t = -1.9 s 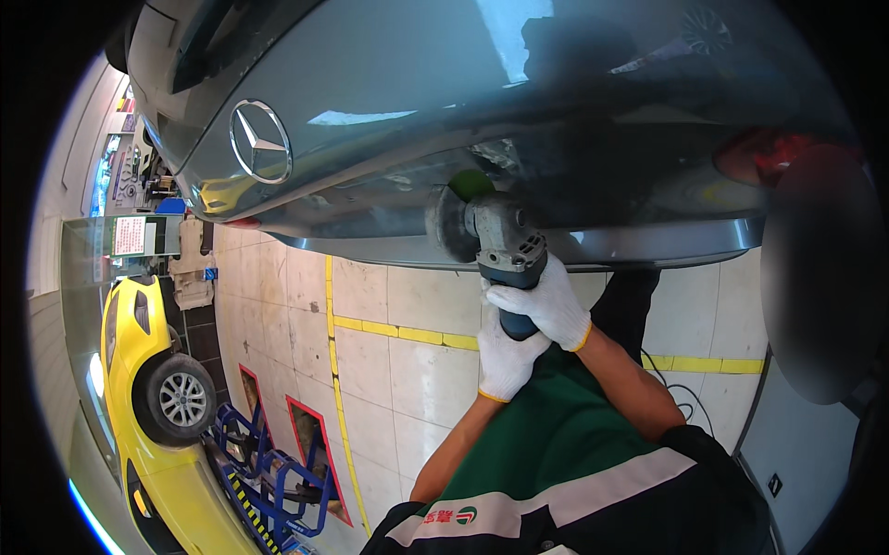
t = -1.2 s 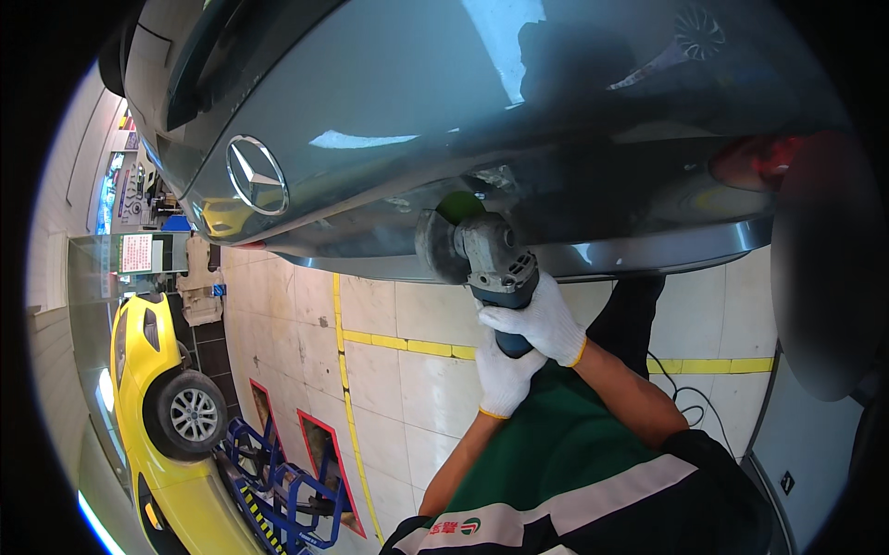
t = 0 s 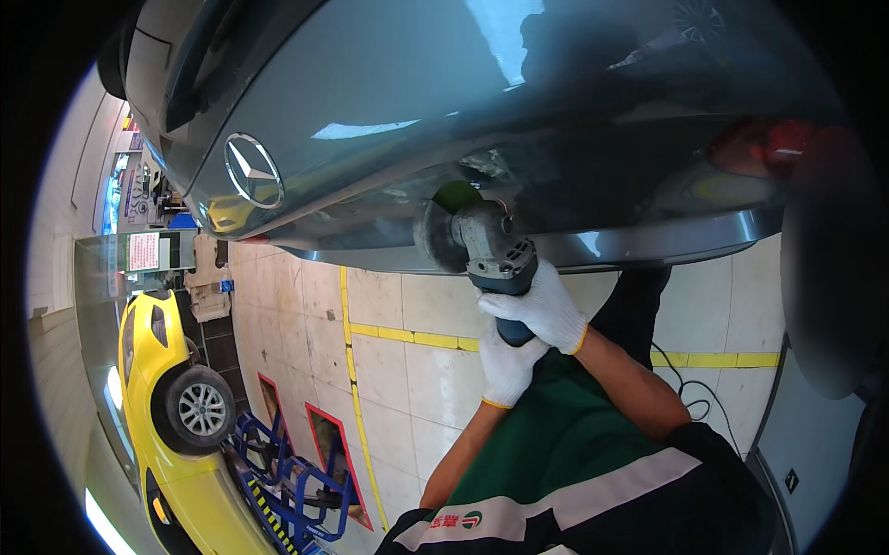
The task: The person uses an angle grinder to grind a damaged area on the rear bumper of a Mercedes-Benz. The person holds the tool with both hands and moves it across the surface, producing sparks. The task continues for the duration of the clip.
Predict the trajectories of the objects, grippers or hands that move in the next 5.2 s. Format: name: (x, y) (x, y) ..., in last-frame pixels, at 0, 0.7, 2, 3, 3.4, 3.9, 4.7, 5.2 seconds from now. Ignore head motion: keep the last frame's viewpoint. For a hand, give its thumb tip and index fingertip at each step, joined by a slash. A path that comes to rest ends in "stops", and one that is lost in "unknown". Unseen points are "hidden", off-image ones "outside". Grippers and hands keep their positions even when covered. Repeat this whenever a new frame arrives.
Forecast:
angle grinder with green disc: (496, 257) (501, 258) (495, 258) (495, 258) (497, 259) (504, 254) (492, 275) (506, 261)

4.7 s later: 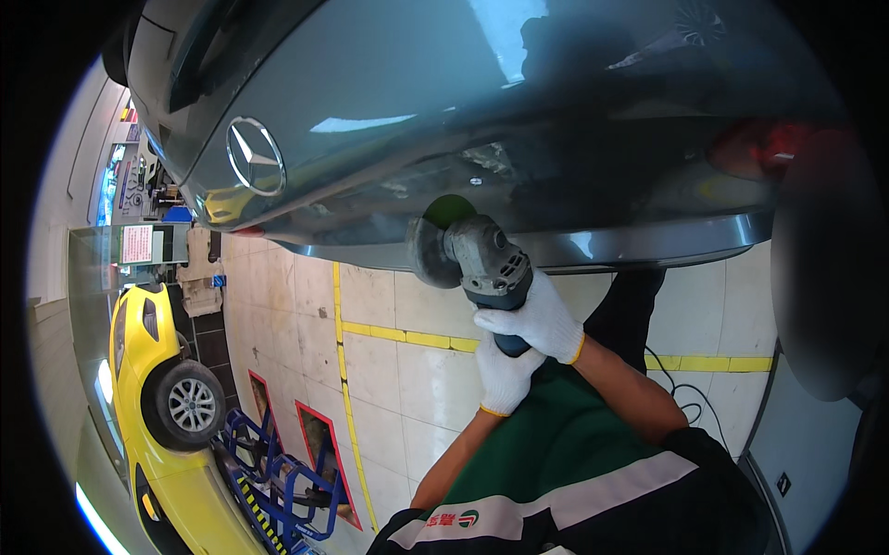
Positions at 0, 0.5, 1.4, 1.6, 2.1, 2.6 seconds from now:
angle grinder with green disc: (489, 269) (503, 256) (466, 292) (435, 332) (425, 460) outside
left hand: (546, 340)/(512, 311) (551, 331)/(520, 301) (537, 348)/(505, 324) (518, 361)/(491, 353) (484, 463)/(479, 447) outside
right hand: (480, 312)/(484, 275) (490, 301)/(491, 274) (464, 338)/(470, 291) (438, 372)/(440, 339) (424, 466)/(424, 458) (536, 472)/(530, 456)

